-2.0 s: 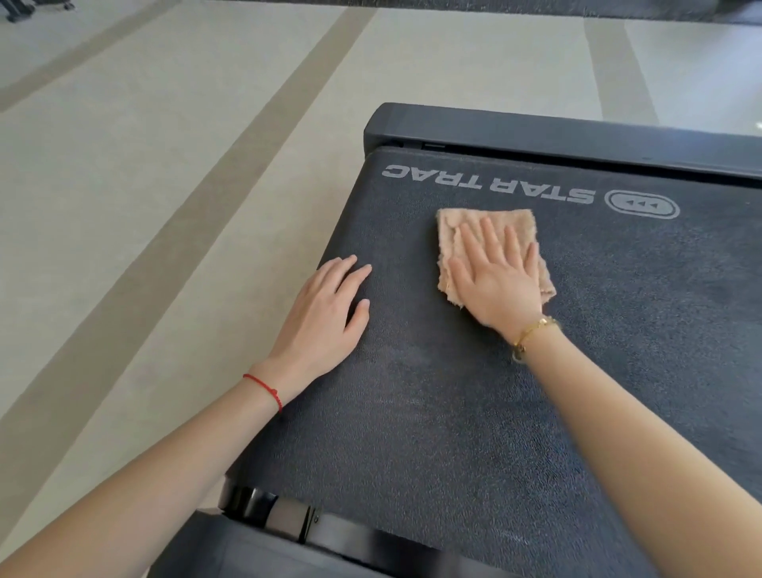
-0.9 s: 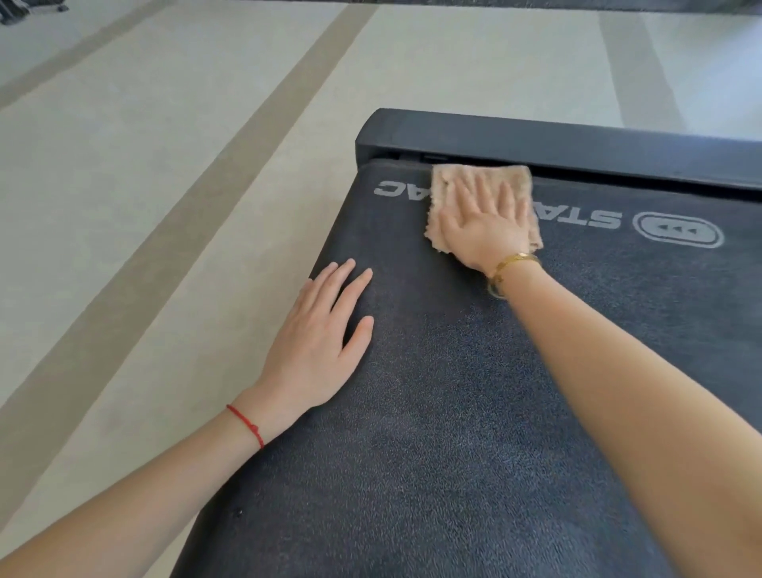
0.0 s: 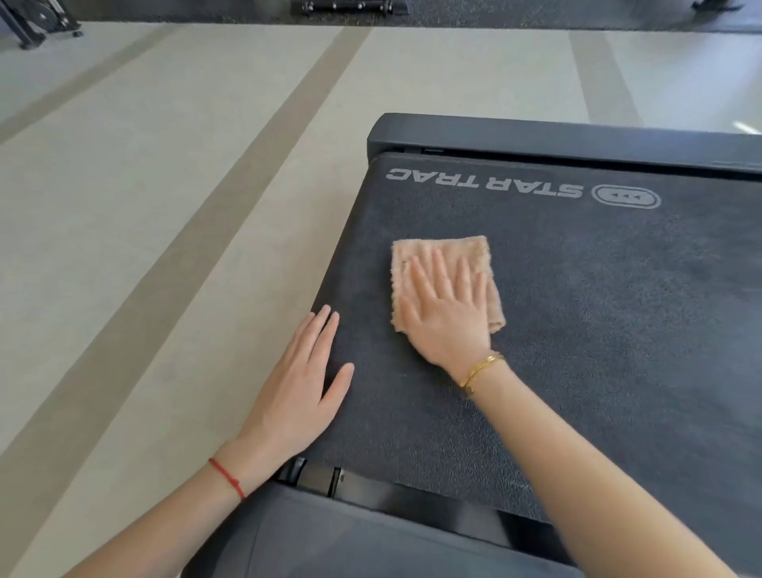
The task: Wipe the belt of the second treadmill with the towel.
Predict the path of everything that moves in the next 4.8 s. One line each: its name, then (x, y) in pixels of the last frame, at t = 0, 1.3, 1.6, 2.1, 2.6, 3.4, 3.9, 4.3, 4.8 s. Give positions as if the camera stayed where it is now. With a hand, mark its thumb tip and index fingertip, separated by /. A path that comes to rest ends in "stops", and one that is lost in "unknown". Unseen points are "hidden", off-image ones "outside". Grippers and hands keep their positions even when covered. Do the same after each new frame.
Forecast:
folded beige towel: (444, 285) (439, 433) (571, 424) (587, 373) (581, 293) (446, 199) (420, 190) (577, 193) (612, 248)
left hand: (348, 362)/(333, 310) (351, 358)/(356, 318) (410, 336)/(412, 298) (436, 304)/(437, 271) (443, 287)/(440, 253) stops
right hand: (407, 292)/(418, 252) (388, 462)/(402, 395) (511, 425)/(542, 371) (534, 368)/(564, 325) (536, 288)/(561, 255) (414, 204)/(423, 177) (389, 195)/(397, 168) (536, 190)/(558, 170) (567, 244)/(589, 216)

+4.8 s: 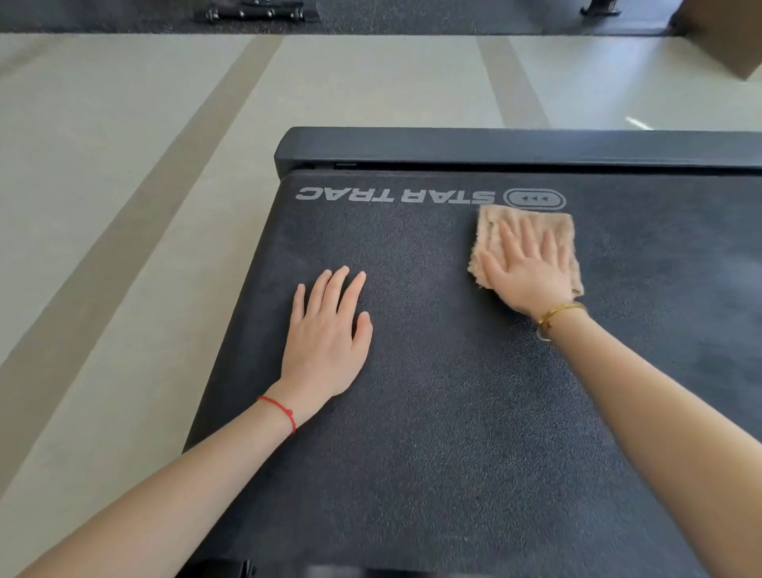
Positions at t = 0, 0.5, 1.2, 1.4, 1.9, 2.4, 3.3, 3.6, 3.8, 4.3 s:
folded beige towel: (525, 251) (558, 337) (571, 487) (465, 493) (579, 450) (608, 334) (557, 210) (481, 203) (549, 202) (598, 279)
left hand: (361, 311)/(357, 273) (362, 311)/(355, 273) (362, 313)/(355, 274) (364, 315)/(355, 274) (453, 306)/(446, 266) (468, 298)/(455, 259) (475, 295)/(460, 257) (472, 295)/(457, 256) (475, 293)/(458, 255) (464, 293)/(456, 258)
right hand: (482, 252)/(502, 221) (508, 339)/(527, 295) (509, 485)/(541, 421) (409, 523)/(426, 437) (521, 460)/(535, 393) (558, 337)/(577, 293) (522, 211)/(535, 183) (451, 209)/(455, 180) (513, 207)/(521, 180) (556, 289)/(564, 249)

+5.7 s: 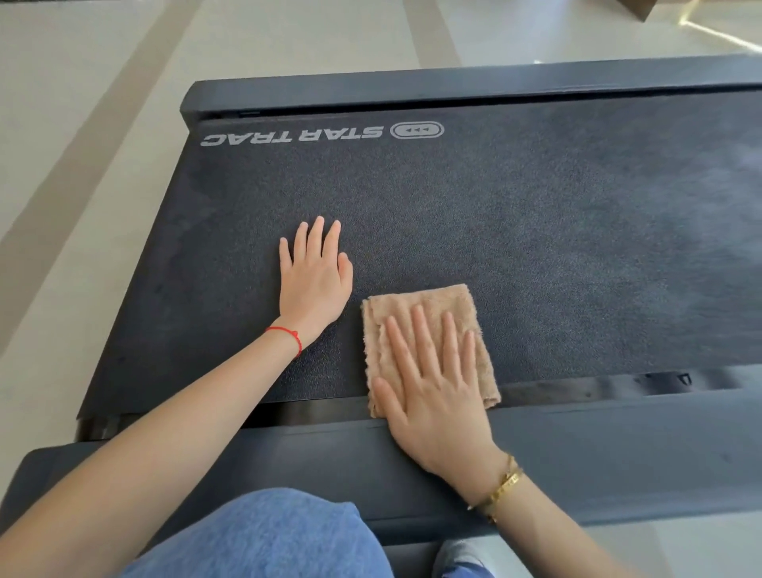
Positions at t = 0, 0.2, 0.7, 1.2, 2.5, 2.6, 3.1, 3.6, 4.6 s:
folded beige towel: (429, 350) (441, 352) (467, 341) (419, 311) (423, 212) (442, 186) (414, 131) (408, 133) (403, 253)
left hand: (340, 255)/(332, 222) (339, 253)/(331, 220) (340, 255)/(332, 222) (339, 257)/(332, 222) (324, 212)/(318, 183) stops
right hand: (383, 378)/(398, 325) (404, 385)/(411, 325) (423, 363)/(431, 305) (376, 334)/(382, 286) (392, 221)/(395, 187) (409, 190)/(419, 160) (386, 134)/(397, 112) (377, 138)/(388, 116) (367, 272)/(372, 229)

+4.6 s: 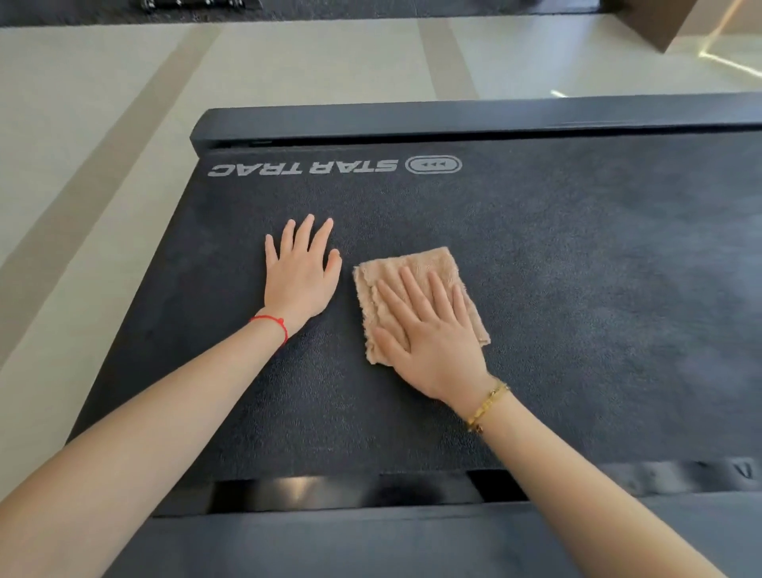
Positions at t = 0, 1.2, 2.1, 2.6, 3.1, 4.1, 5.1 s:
folded beige towel: (417, 305) (454, 401) (561, 378) (631, 344) (607, 257) (495, 191) (509, 212)
left hand: (331, 251)/(325, 220) (336, 292)/(327, 256) (348, 293)/(337, 256) (427, 279)/(418, 241) (441, 253)/(431, 221) stops
right hand: (377, 326)/(383, 276) (409, 430)/(415, 362) (500, 382)/(525, 329) (577, 341)/(601, 300) (565, 259)/(578, 223) (463, 198)/(466, 167) (475, 225)/(476, 191)

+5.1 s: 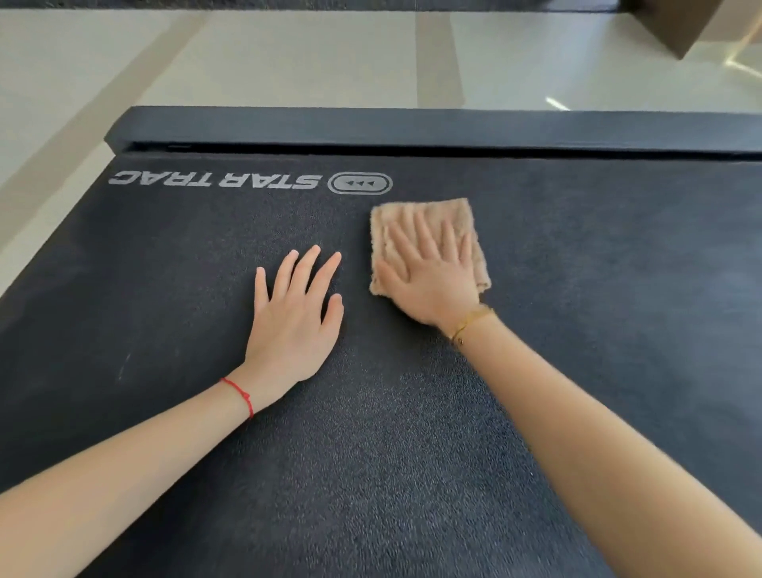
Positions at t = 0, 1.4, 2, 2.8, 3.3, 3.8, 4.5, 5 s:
folded beige towel: (426, 248) (530, 434) (544, 457) (482, 477) (573, 497) (590, 324) (531, 301) (536, 212)
left hand: (333, 295)/(332, 253) (334, 296)/(330, 257) (334, 304)/(329, 262) (336, 307)/(329, 264) (364, 320)/(363, 274) (430, 299)/(422, 256) (429, 300)/(422, 258) (438, 275)/(424, 232)
right hand: (382, 262)/(392, 219) (467, 437)/(493, 371) (478, 456)/(503, 388) (415, 486)/(441, 412) (497, 483)/(536, 416) (536, 322)/(557, 278) (485, 315)/(492, 263) (497, 215)/(510, 182)

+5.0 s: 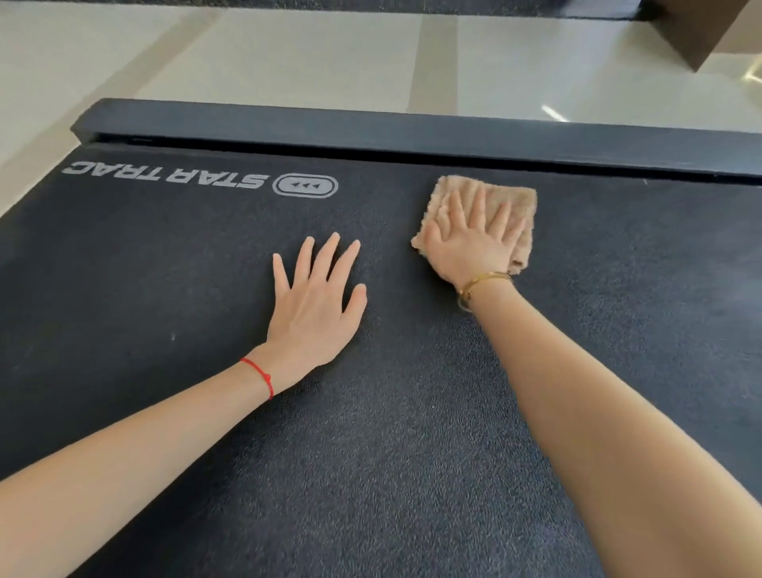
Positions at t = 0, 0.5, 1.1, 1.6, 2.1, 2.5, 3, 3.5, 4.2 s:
folded beige towel: (477, 224) (565, 204) (547, 282) (590, 409) (605, 564) outside outside (517, 537) (632, 399)
left hand: (358, 284)/(352, 238) (358, 285)/(352, 239) (357, 283)/(352, 241) (361, 318)/(352, 272) (372, 365)/(362, 311) (370, 366)/(360, 311) (370, 369)/(360, 313) (410, 361)/(410, 306) (475, 325)/(470, 276)
right hand: (435, 225)/(455, 191) (517, 203)/(543, 177) (497, 285)/(516, 246) (526, 407)/(552, 350) (522, 560)/(551, 476) outside/(473, 513) outside/(449, 502) (446, 539)/(475, 455) (580, 395)/(596, 336)

